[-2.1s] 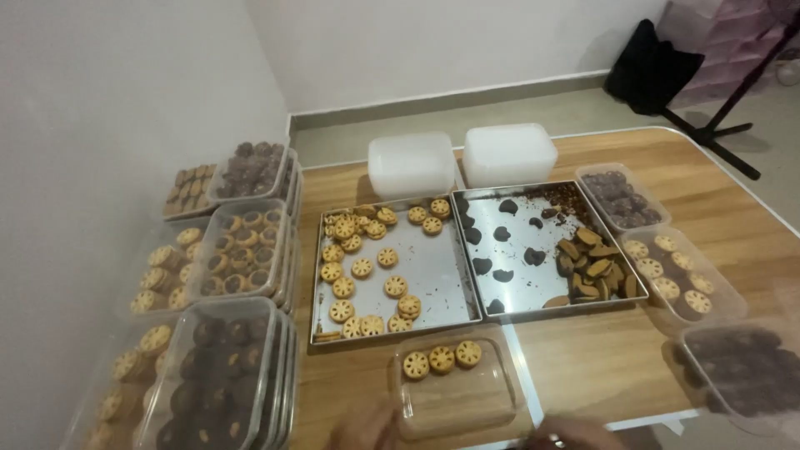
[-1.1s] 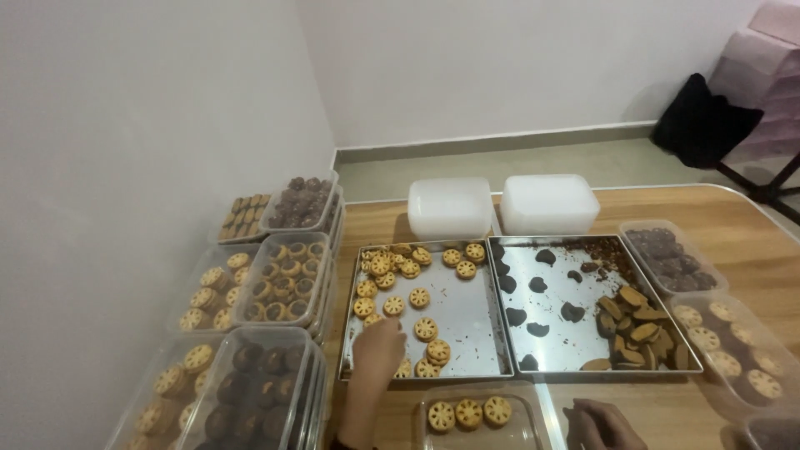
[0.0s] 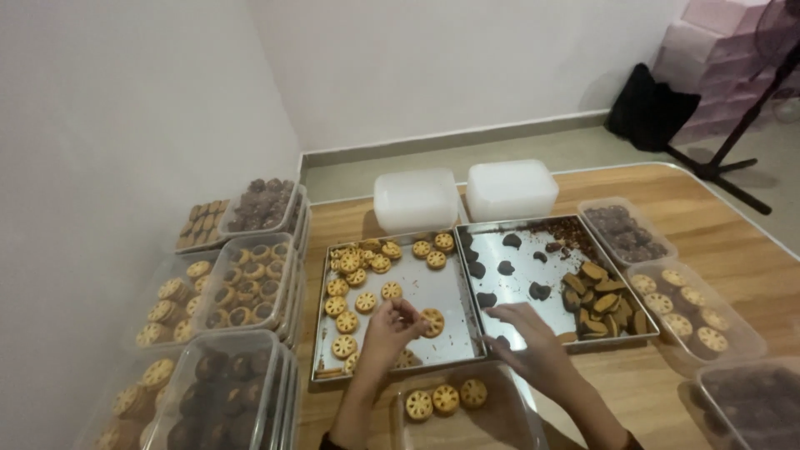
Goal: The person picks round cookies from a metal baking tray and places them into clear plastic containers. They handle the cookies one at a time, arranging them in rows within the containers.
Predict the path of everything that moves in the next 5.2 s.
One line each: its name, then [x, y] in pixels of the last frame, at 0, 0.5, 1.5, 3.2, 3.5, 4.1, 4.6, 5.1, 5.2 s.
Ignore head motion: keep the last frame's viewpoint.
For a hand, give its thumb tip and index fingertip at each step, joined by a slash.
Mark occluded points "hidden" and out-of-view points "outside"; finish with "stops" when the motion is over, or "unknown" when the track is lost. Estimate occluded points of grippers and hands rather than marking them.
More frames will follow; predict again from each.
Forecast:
round flower-patterned sandwich cookie: [430, 323] [459, 333] [463, 333] [469, 347] [473, 362] [474, 345] [468, 338] stops
left hand: [428, 323]/[416, 317] [457, 343]/[457, 329] [465, 345]/[463, 333] [470, 368]/[456, 351] [462, 393]/[462, 378] [472, 359]/[468, 349] [466, 348]/[465, 339] stops
right hand: [487, 345]/[485, 314] [458, 349]/[456, 313] [467, 343]/[461, 330] [465, 379]/[482, 351] [477, 380]/[487, 375] [474, 372]/[484, 364] [478, 344]/[470, 337] [478, 345]/[474, 343] [477, 346]/[474, 344]

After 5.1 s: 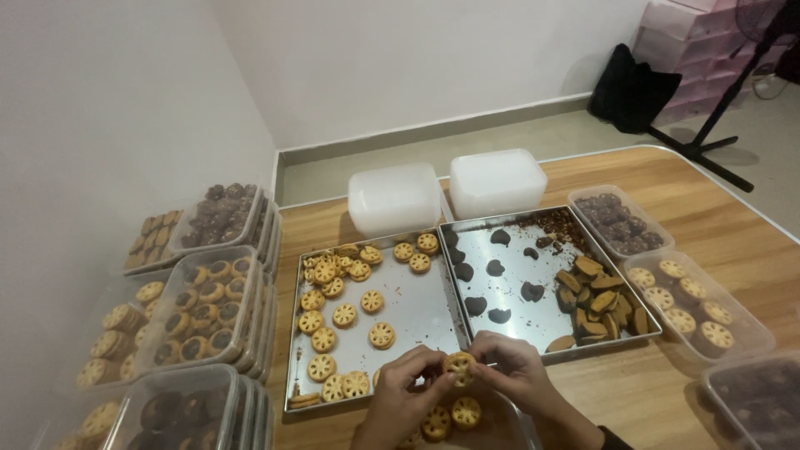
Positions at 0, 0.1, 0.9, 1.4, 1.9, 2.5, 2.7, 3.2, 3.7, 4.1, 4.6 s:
round flower-patterned sandwich cookie: [460, 368] [459, 368] [458, 365] [457, 367] [457, 376] [450, 364] [446, 359] [458, 353] [454, 358] stops
left hand: [459, 376]/[457, 362] [457, 376]/[457, 361] [455, 370]/[453, 362] [451, 372]/[447, 359] [458, 396]/[446, 374] [449, 368]/[449, 360] [444, 361]/[444, 349] [440, 373]/[441, 360] [449, 367]/[446, 365] stops
right hand: [470, 369]/[465, 366] [469, 369]/[465, 367] [468, 366]/[462, 361] [468, 365]/[467, 351] [470, 385]/[473, 367] [469, 369]/[471, 355] [474, 353]/[461, 341] [468, 356]/[457, 348] [461, 361]/[453, 356] [460, 364]/[457, 364] [461, 368]/[459, 365]

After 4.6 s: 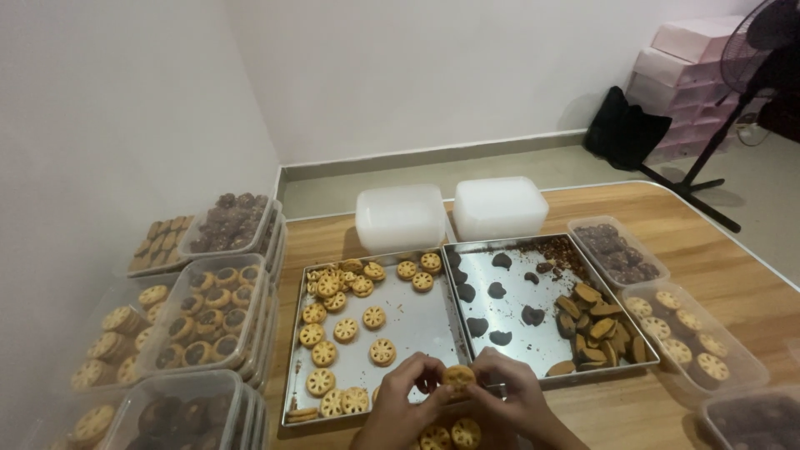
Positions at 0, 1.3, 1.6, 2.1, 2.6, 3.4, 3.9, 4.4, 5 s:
round flower-patterned sandwich cookie: [459, 380] [451, 384] [434, 371] outside outside outside stops
clear plastic container with a row of cookies: [459, 440] [459, 440] [459, 440] [459, 440] [459, 440] outside outside outside [470, 448]
left hand: [454, 387]/[448, 384] [444, 382]/[442, 367] [427, 372]/[426, 352] outside outside outside outside outside outside
right hand: [465, 388]/[464, 384] [454, 402]/[469, 369] [491, 343]/[490, 328] [488, 346]/[485, 331] [485, 349]/[483, 336] stops

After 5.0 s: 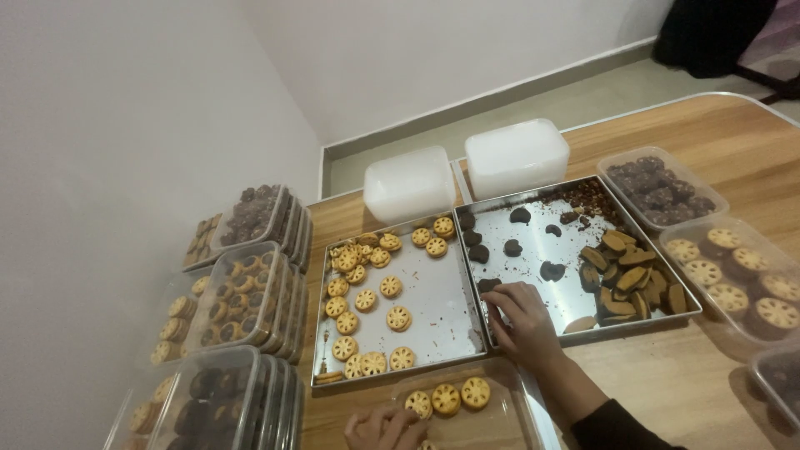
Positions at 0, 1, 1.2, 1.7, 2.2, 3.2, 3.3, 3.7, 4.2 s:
round flower-patterned sandwich cookie: [390, 286] [390, 286] [390, 286] [393, 288] [391, 288] [457, 340] stops
left hand: [430, 434]/[427, 422] [388, 381]/[376, 342] [351, 328]/[353, 312] [395, 288]/[385, 274] [401, 297]/[391, 282] [448, 353]/[454, 336] stops
right hand: [492, 309]/[486, 297] [488, 310]/[484, 296] [491, 309]/[486, 297] [493, 311]/[487, 298] [494, 310]/[487, 298] [466, 337]/[459, 327] [467, 338]/[461, 327] [464, 340]/[458, 328] [466, 345]/[463, 331]

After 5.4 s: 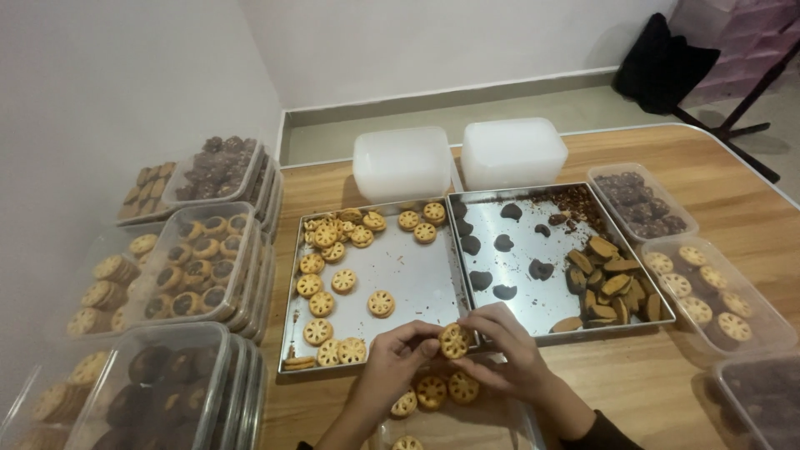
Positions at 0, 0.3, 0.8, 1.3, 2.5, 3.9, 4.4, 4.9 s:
left hand: [440, 340]/[448, 335] [444, 343]/[447, 340] [431, 332]/[447, 322] [436, 332]/[455, 325] [436, 329]/[461, 334] [432, 330]/[462, 327] [433, 331]/[466, 338] [433, 330]/[464, 340]
right hand: [454, 357]/[463, 320] [455, 364]/[461, 323] [469, 352]/[477, 313] [455, 368]/[459, 328] [454, 373]/[451, 332] [451, 361]/[457, 326] stops

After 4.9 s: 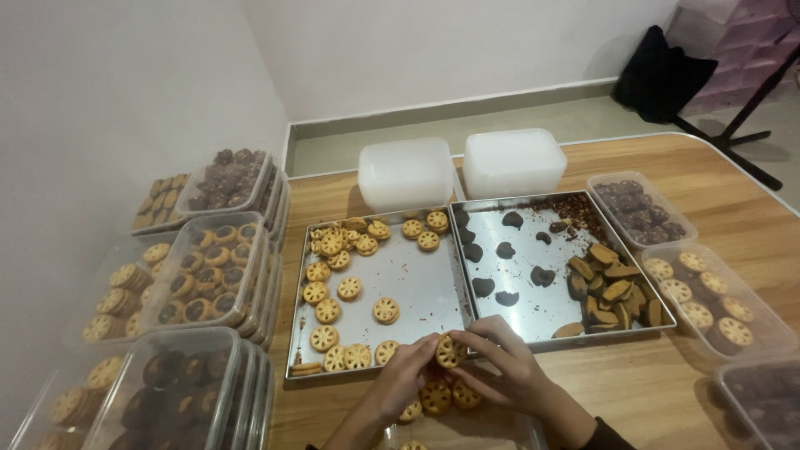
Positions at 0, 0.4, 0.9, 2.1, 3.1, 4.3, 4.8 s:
round flower-patterned sandwich cookie: [450, 350] [448, 350] [448, 356] outside outside outside outside
left hand: [434, 335]/[465, 345] [433, 334]/[464, 341] [433, 340]/[459, 336] outside/[470, 443] outside outside outside
right hand: [456, 366]/[457, 331] [453, 364]/[455, 330] [456, 371]/[457, 332] outside/[472, 437] [480, 446]/outside outside outside

